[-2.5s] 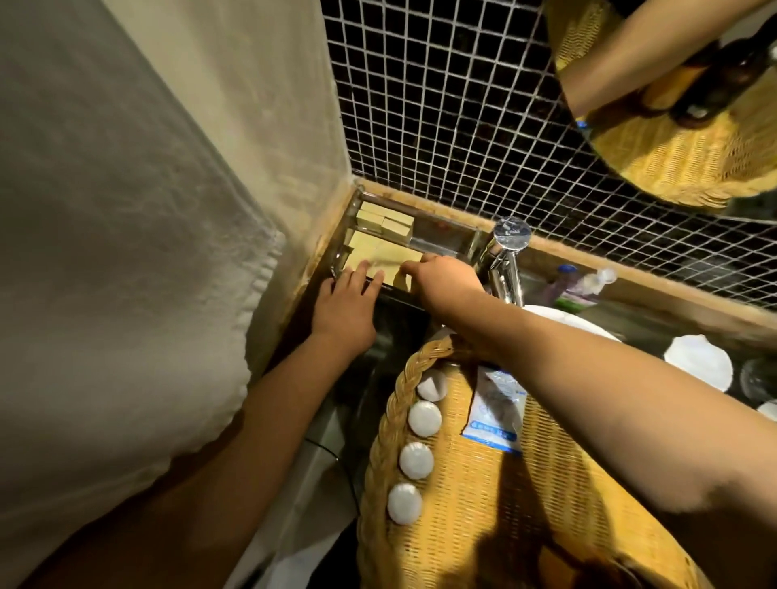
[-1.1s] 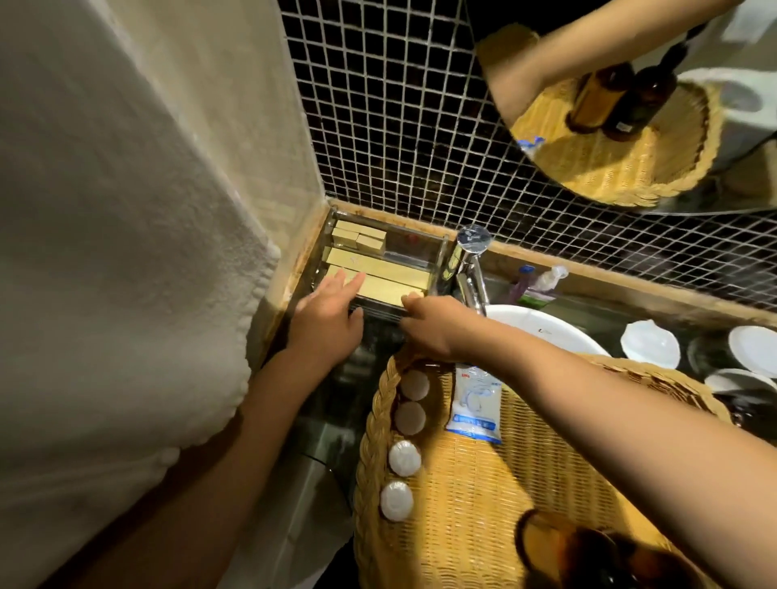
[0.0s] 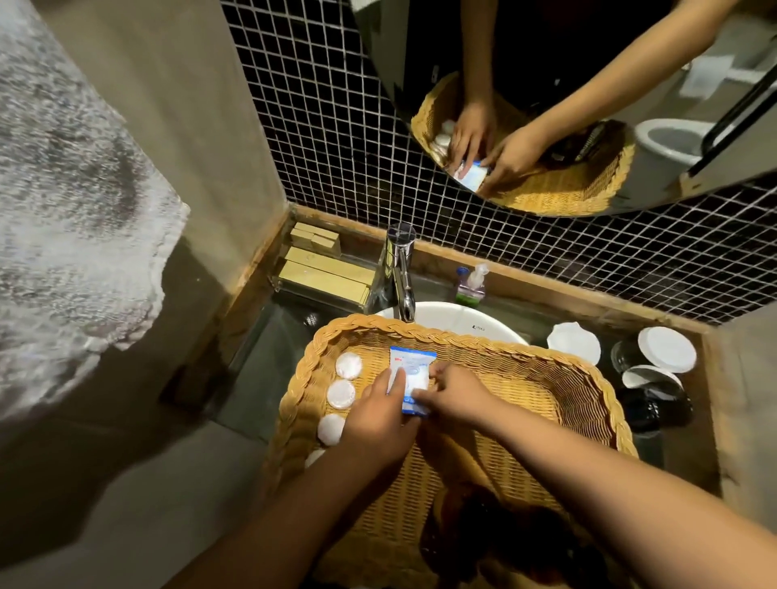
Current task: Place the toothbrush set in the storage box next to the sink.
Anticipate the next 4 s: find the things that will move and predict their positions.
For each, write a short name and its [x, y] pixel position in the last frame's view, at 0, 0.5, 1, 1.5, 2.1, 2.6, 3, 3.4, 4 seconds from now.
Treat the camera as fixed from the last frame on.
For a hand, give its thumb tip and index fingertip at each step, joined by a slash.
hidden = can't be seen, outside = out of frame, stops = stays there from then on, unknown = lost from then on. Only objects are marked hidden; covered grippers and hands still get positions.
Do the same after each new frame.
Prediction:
blue and white packet: [412, 379] [414, 359] [371, 244] [346, 234] [356, 233] [349, 238] [356, 247] stops
left hand: [417, 415]/[399, 365] [411, 384]/[422, 324] [379, 261]/[353, 233] [340, 234]/[327, 214] [351, 277]/[350, 233] [353, 288]/[347, 243] [352, 285]/[349, 248] [353, 282]/[348, 251] [349, 283]/[341, 249]
right hand: [414, 395]/[425, 382] [425, 362]/[416, 334] [385, 238]/[388, 205] [355, 219]/[344, 195] [351, 228]/[348, 214] [347, 257]/[360, 224] [365, 287]/[367, 241] [363, 274]/[371, 214] [351, 290]/[351, 235]

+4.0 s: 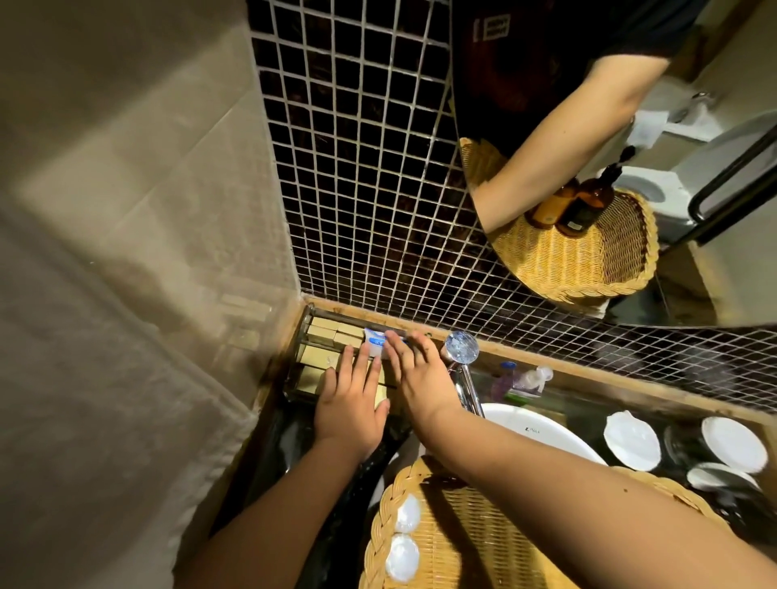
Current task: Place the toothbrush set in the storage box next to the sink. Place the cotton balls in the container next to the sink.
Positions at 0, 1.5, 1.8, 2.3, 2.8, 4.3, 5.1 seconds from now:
round white wrapped soap: [407, 512] [407, 512] [407, 512] [407, 512] [400, 518] [519, 538] [686, 434]
round white wrapped soap: outside outside outside outside outside [495, 551] [649, 422]
left hand: [388, 396]/[373, 352] [436, 513]/[423, 453] outside/[435, 516] outside outside [502, 568]/[498, 528] [628, 448]/[654, 410]
right hand: [391, 404]/[388, 337] [467, 508]/[424, 481] [467, 564]/[424, 539] outside/[395, 559] [427, 587]/[392, 555] [525, 564]/[512, 519] [693, 450]/[700, 425]

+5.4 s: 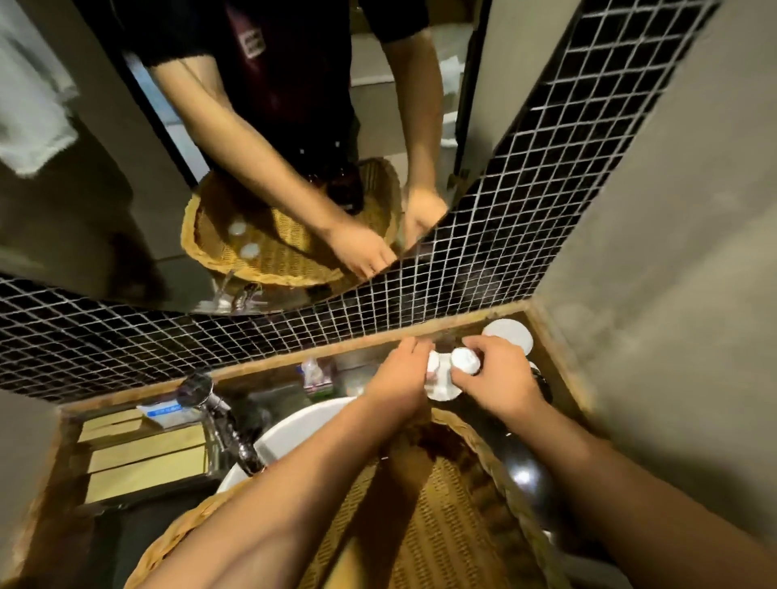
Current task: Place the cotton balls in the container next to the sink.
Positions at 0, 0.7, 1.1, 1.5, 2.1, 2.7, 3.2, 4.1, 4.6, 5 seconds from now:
round white wrapped soap: [465, 361] [477, 348] [469, 357] [448, 360] [438, 364] hidden hidden hidden hidden hidden
round white wrapped soap: hidden hidden hidden hidden hidden hidden hidden outside [331, 550] [358, 523]
round white wrapped soap: [432, 363] [446, 374] [442, 377] [432, 375] [432, 375] hidden hidden hidden hidden hidden
round white wrapped soap: hidden hidden hidden hidden hidden hidden hidden outside outside [337, 537]
left hand: [424, 393]/[431, 348] [447, 380]/[452, 367] [440, 385]/[454, 368] [421, 390]/[425, 372] [412, 392]/[424, 373] [396, 392]/[395, 361] [290, 579]/[272, 518] outside outside/[288, 569] [343, 549]/[334, 511]
right hand: [455, 372]/[464, 343] [464, 370]/[469, 354] [461, 383]/[464, 373] [440, 382]/[450, 361] [435, 380]/[444, 347] [430, 360]/[428, 328] [291, 576]/[251, 525] outside [336, 566]/[313, 541] [362, 532]/[347, 498]

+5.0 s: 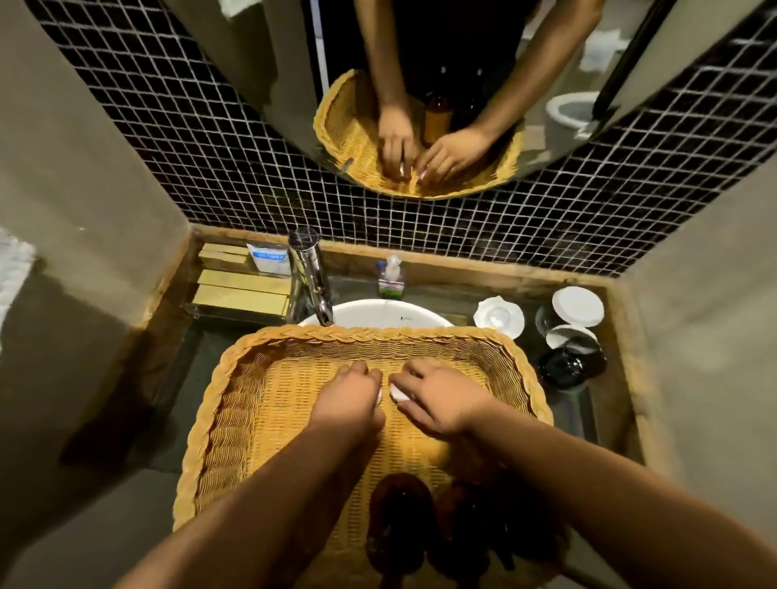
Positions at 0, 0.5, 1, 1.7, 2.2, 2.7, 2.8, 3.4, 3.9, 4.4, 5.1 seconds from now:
round white wrapped soap: [398, 392] [520, 296] [525, 321] [526, 316] [508, 310] [507, 310] [508, 311] [506, 309] [507, 308] [507, 308] hidden
round white wrapped soap: [378, 396] [480, 285] [508, 307] [499, 311] hidden hidden hidden hidden hidden hidden hidden
left hand: [378, 408]/[378, 380] [486, 303]/[474, 281] [512, 318]/[504, 305] [506, 322]/[510, 294] [474, 318]/[477, 302] [476, 323]/[482, 305] [476, 325]/[484, 307] [476, 326]/[494, 310] [476, 306]/[490, 300] [487, 313]/[490, 296] [478, 400]/[484, 355]
right hand: [400, 400]/[393, 374] [507, 305]/[519, 282] [524, 325]/[525, 322] [516, 319]/[528, 309] [501, 318]/[510, 305] [499, 323]/[511, 310] [499, 324]/[514, 312] [502, 323]/[507, 310] [502, 322]/[504, 303] [495, 343]/[496, 312] [497, 398]/[511, 351]

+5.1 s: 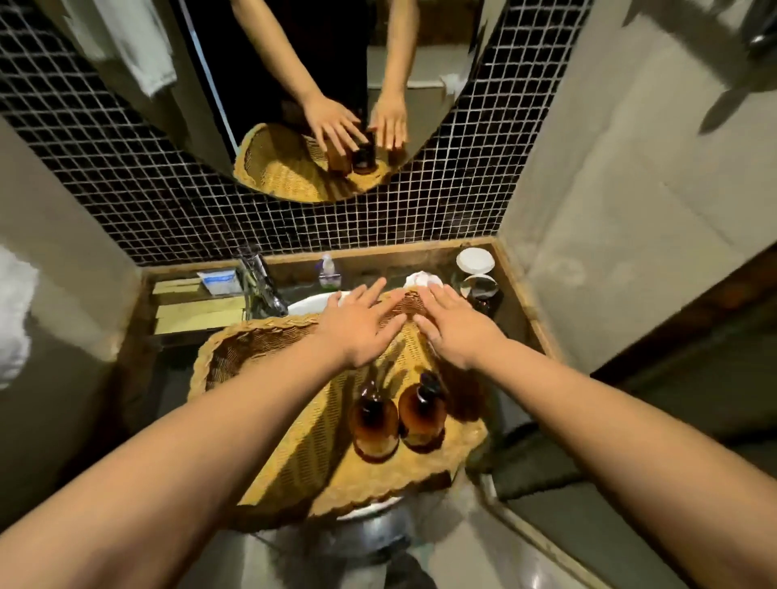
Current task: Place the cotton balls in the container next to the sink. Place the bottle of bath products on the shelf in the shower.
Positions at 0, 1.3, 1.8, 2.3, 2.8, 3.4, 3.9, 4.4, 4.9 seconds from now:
left hand: [403, 314]/[403, 290] outside outside outside outside unknown
right hand: [418, 315]/[422, 286] outside outside outside outside unknown

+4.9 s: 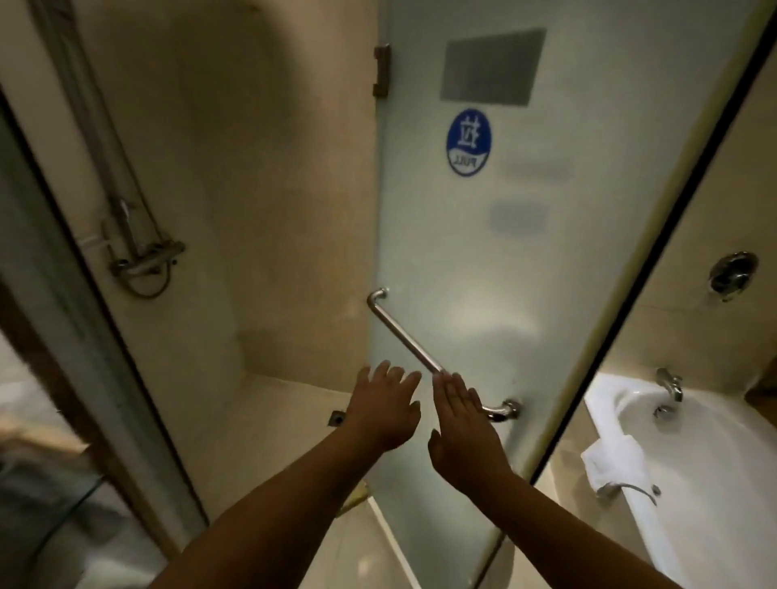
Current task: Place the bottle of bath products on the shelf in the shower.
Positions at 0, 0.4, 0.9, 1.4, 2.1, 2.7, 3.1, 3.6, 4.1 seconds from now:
amber pump bottle with yellow label: outside outside outside outside outside outside outside outside [159, 349]
dark brown pump bottle with black label: outside outside outside outside outside outside outside outside [215, 339]
left hand: [422, 398]/[418, 368] [155, 428]/[152, 402] outside outside outside outside outside outside [162, 377]/[147, 335]
right hand: [435, 432]/[441, 375] [198, 434]/[202, 379] outside outside outside outside outside outside [194, 362]/[188, 326]

